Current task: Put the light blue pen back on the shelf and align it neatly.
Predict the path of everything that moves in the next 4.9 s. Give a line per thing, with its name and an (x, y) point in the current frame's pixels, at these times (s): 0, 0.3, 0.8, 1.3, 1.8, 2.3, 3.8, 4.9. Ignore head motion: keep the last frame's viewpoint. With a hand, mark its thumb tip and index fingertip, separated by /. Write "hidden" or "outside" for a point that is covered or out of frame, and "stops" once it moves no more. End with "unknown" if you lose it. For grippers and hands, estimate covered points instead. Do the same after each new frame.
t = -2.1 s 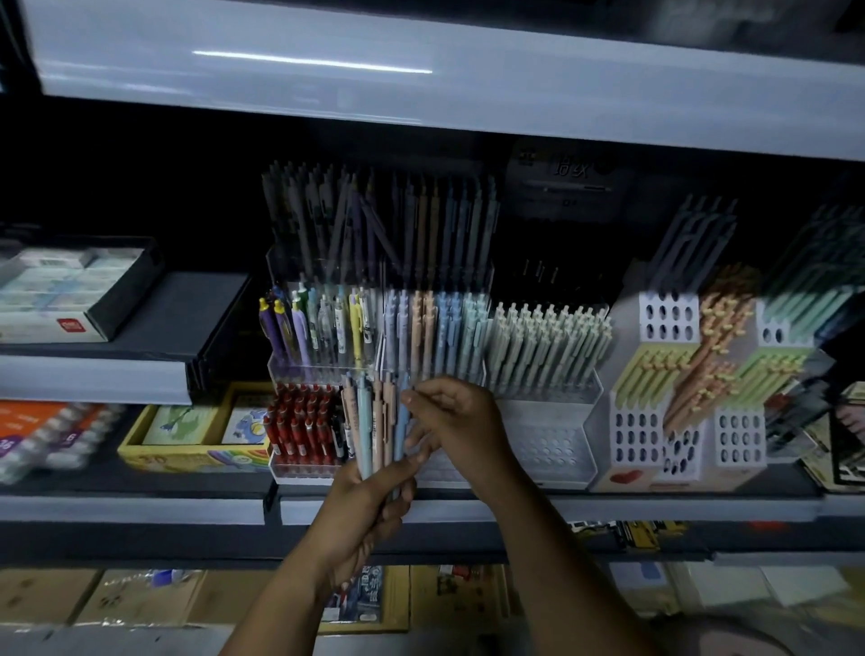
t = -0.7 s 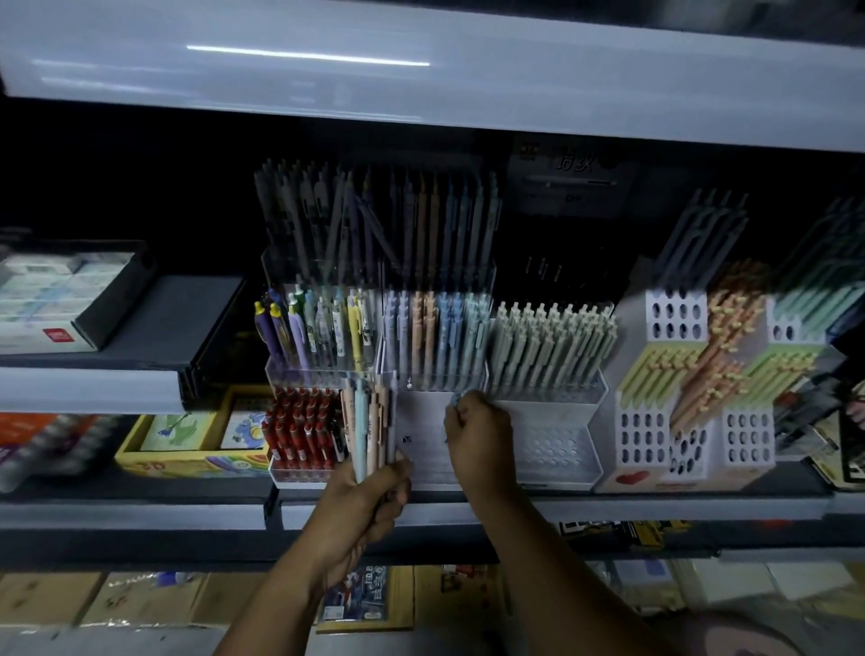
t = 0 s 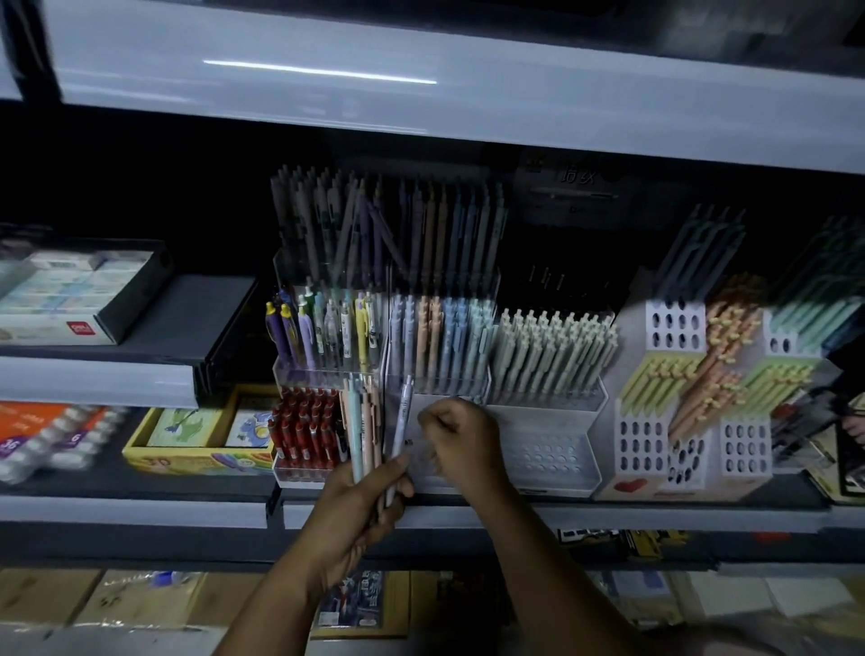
bunch of pastel pens: (365, 433) (354, 434) (326, 439) (305, 440) (306, 441) (333, 436) (335, 437) (354, 438)
lavender pen: (400, 430) (395, 429) (417, 404) (410, 404) (394, 404) hidden (393, 417) (393, 417)
pale pink pen: hidden hidden hidden hidden hidden (351, 426) (417, 420) hidden
pale pink pen: hidden hidden hidden hidden hidden hidden (357, 428) (397, 427)
left hand: (407, 459)/(408, 485) (402, 459)/(400, 474) (373, 474)/(358, 483) (359, 463)/(335, 498) (358, 457)/(341, 505) (384, 468)/(360, 500) (380, 468)/(351, 493) (403, 464)/(379, 502)
right hand: (426, 416)/(422, 423) (407, 406)/(407, 414) (434, 387)/(434, 398) (418, 393)/(423, 411) (399, 410)/(401, 420) (374, 402)/(380, 422) (432, 401)/(436, 417) (404, 406)/(398, 414)

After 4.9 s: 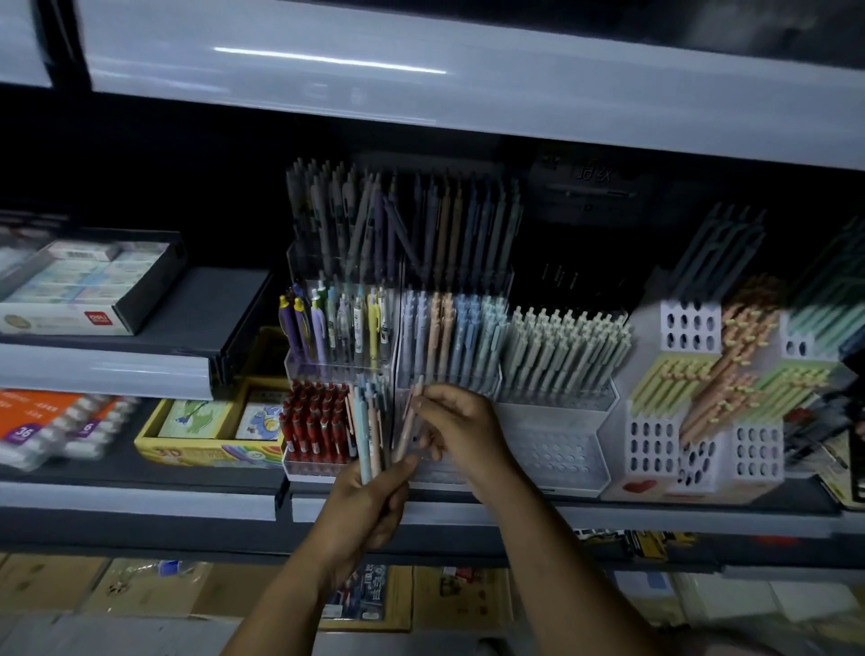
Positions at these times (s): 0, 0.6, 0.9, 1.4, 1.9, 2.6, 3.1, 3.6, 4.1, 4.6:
bunch of pastel pens: (366, 433) (354, 433) (349, 434) (349, 433) (350, 434) (395, 436) (388, 437) (390, 436) stops
pale pink pen: (408, 423) (428, 414) (451, 402) (440, 406) (437, 406) (439, 412) (441, 417) (441, 417) (441, 417) hidden
light green pen: hidden hidden hidden hidden (372, 420) (425, 427) (497, 415) (492, 415) (482, 416) hidden
left hand: (415, 459)/(390, 497) (403, 450)/(396, 482) (396, 453)/(394, 472) (386, 448)/(404, 452) (390, 455)/(410, 457) (433, 463)/(451, 478) (426, 465)/(441, 478) (421, 463)/(433, 469) (420, 463)/(434, 473) (426, 459)/(424, 503)
right hand: (415, 402)/(409, 410) (442, 395)/(430, 407) (478, 380)/(469, 386) (448, 404)/(448, 427) (431, 411)/(440, 435) (436, 415)/(433, 418) (517, 406)/(516, 411) (495, 420)/(499, 436) (484, 434)/(493, 449) (426, 416)/(423, 424)

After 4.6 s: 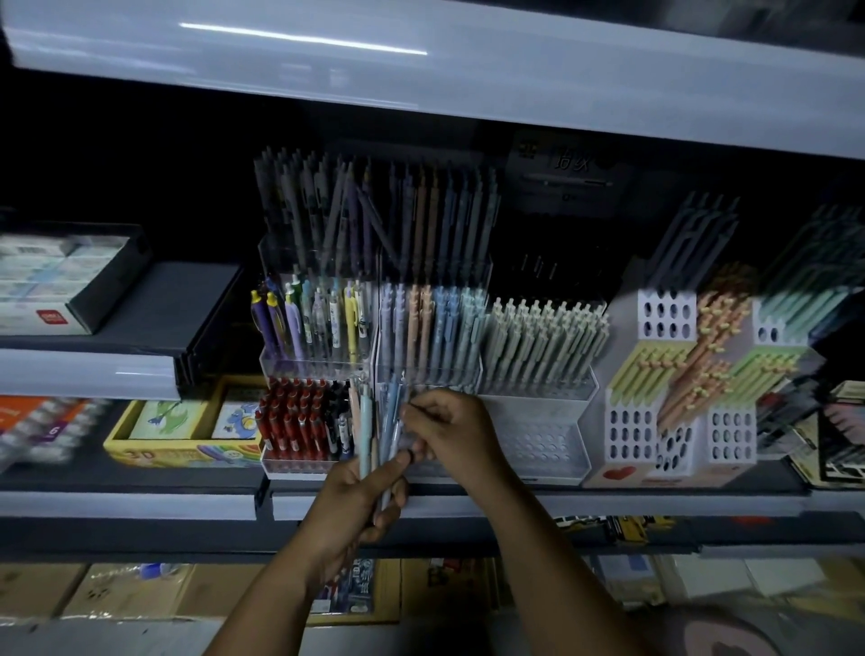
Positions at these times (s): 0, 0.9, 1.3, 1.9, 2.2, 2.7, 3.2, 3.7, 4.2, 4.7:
bunch of pastel pens: (374, 429) (345, 429) (352, 422) stops
lavender pen: (399, 423) (391, 414) (394, 406) (397, 401) (400, 403) (400, 401) (399, 398) (399, 396) (398, 403) (394, 403)
light blue pen: (389, 418) (363, 415) (370, 408) stops
light green pen: (365, 429) (337, 426) (345, 421) (345, 417) (345, 419) (346, 418) (343, 415) (342, 412) (343, 419) (340, 421)
left hand: (406, 454)/(405, 498) (376, 449)/(386, 461) (381, 441)/(396, 457) (382, 437)/(400, 451) (383, 440)/(400, 454) (385, 438)/(401, 455) (386, 436)/(400, 465) (386, 434)/(400, 462) (385, 436)/(399, 469) (380, 438)/(398, 452)
right hand: (405, 410)/(402, 419) (400, 404)/(402, 415) (394, 403)/(397, 397) (395, 394)/(388, 401) (396, 394)/(390, 410) (395, 398)/(396, 418) (394, 398)/(393, 425) (400, 402)/(391, 415) (390, 413)/(386, 430) (393, 398)/(394, 414)

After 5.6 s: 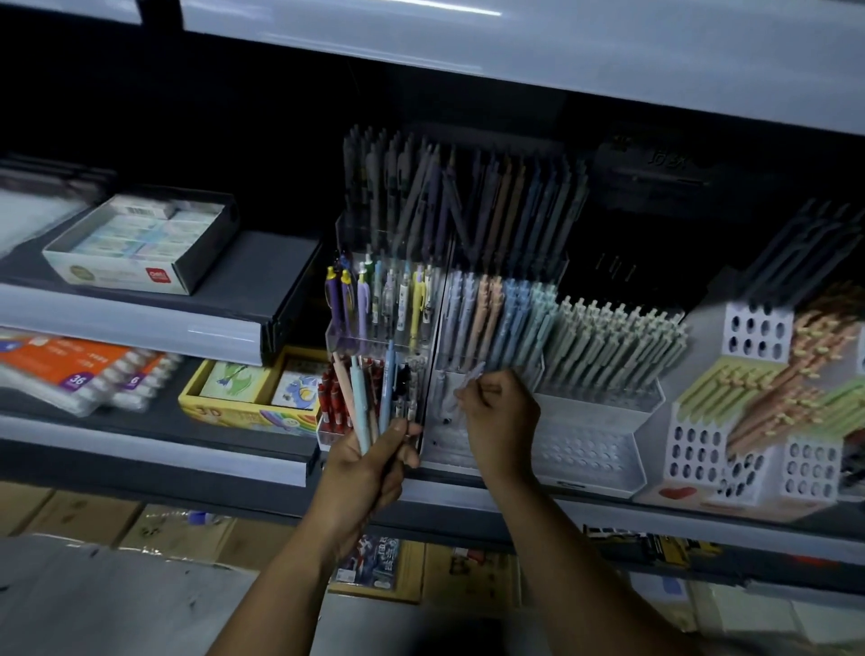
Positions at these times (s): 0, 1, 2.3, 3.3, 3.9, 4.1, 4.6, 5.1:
bunch of pastel pens: (365, 404) (387, 402) (398, 403) (416, 404) (419, 410) (411, 409) (410, 405) (401, 408)
light blue pen: (388, 388) (407, 390) (506, 398) (498, 389) hidden hidden hidden hidden
pale pink pen: hidden hidden (414, 398) (432, 393) (457, 397) (477, 400) (503, 402) (482, 400)
light green pen: (359, 404) (383, 402) (398, 404) (406, 403) (418, 410) (409, 409) (404, 406) (386, 403)
left hand: (398, 422)/(416, 431) (418, 424)/(436, 434) (426, 425)/(446, 427) (436, 426)/(456, 425) (445, 433)/(468, 432) (440, 433)/(442, 453) (423, 418)/(443, 432) (415, 431)/(441, 426)
right hand: (470, 386)/(475, 396) (445, 397)/(441, 404) (505, 395)/(508, 418) (475, 408)/(475, 419) (463, 387)/(456, 401) (504, 371)/(493, 381) (522, 387)/(520, 394) (484, 398)/(490, 413)

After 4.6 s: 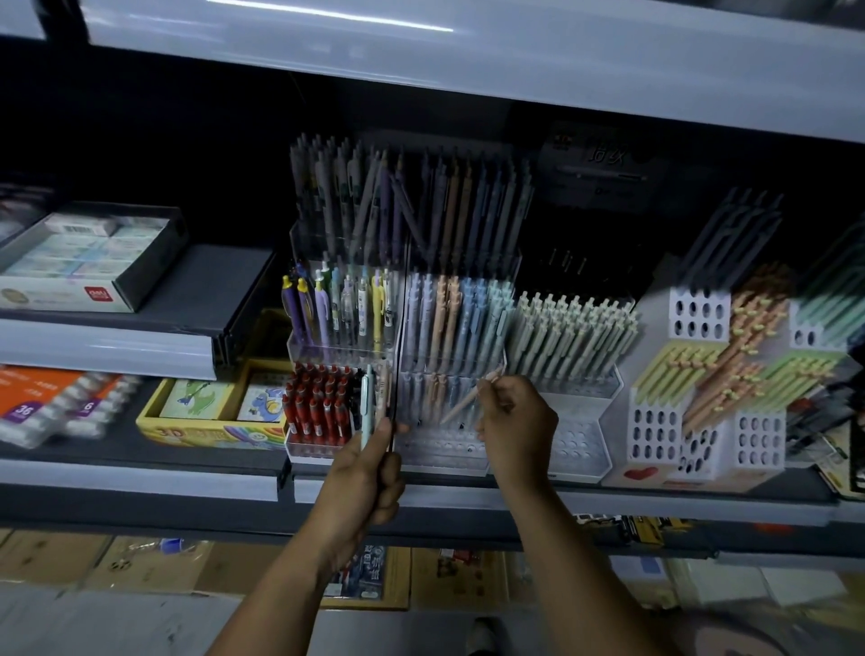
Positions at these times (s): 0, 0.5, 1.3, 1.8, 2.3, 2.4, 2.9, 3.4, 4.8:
bunch of pastel pens: (373, 408) (365, 412) (385, 412) (396, 410) hidden hidden hidden hidden hidden
pale pink pen: (468, 399) (448, 399) hidden hidden hidden hidden hidden hidden hidden
pale pink pen: (383, 395) (389, 402) (401, 404) (427, 401) (446, 390) (446, 392) (439, 394) (433, 392) hidden
light green pen: (368, 410) (350, 409) (375, 411) (390, 410) (373, 410) (374, 411) (380, 405) (389, 406) (426, 438)
left hand: (387, 421)/(408, 433) (380, 434)/(407, 427) (396, 440)/(416, 425) (409, 429)/(414, 449) (389, 433)/(407, 427) (387, 431)/(405, 434) (376, 425)/(397, 432) (379, 428)/(407, 430) (425, 456)/(445, 456)
right hand: (484, 383)/(483, 389) (450, 397)/(457, 411) (423, 399)/(426, 427) (436, 391)/(423, 401) (468, 369)/(458, 371) (470, 372)/(459, 377) (441, 397)/(445, 415) (432, 398)/(436, 413) (430, 391)/(418, 405)

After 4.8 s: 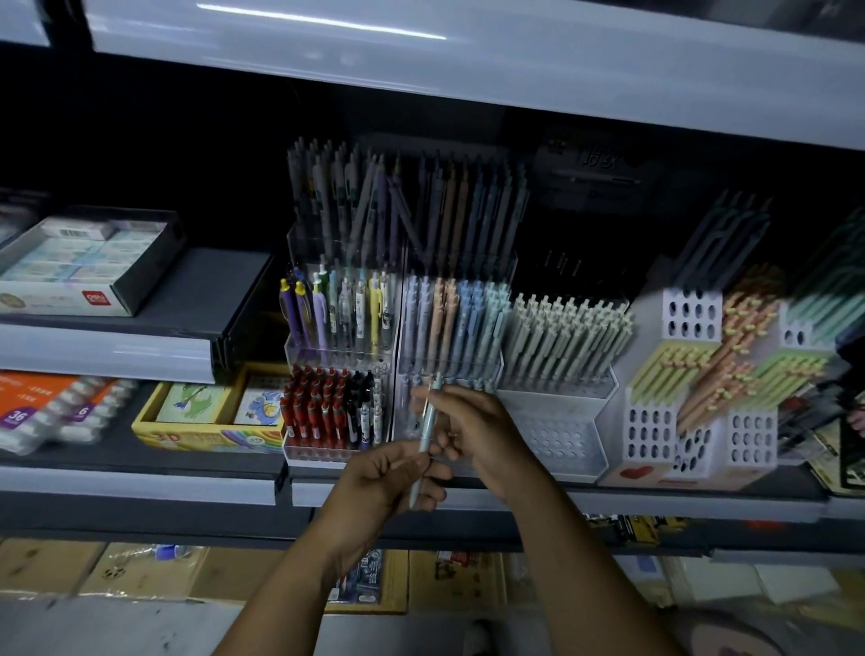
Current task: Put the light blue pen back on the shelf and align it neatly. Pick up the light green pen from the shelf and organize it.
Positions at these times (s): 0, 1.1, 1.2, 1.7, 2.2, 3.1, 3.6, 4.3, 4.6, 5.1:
light green pen: (424, 440) (430, 435) (432, 434) (505, 402) (492, 413) (480, 406) (483, 398) hidden hidden hidden
left hand: (424, 458)/(443, 457) (427, 456)/(444, 449) (429, 455)/(444, 446) (415, 450)/(418, 451) (411, 446)/(412, 441) (409, 463)/(413, 453) (400, 457)/(406, 450) (200, 575)/(192, 562) outside unknown
right hand: (428, 393)/(416, 407) (431, 398)/(435, 421) (433, 398)/(435, 419) (507, 394)/(509, 418) (491, 417)/(503, 433) (479, 408)/(488, 430) (467, 411)/(477, 427) (233, 548)/(222, 532) outside unknown

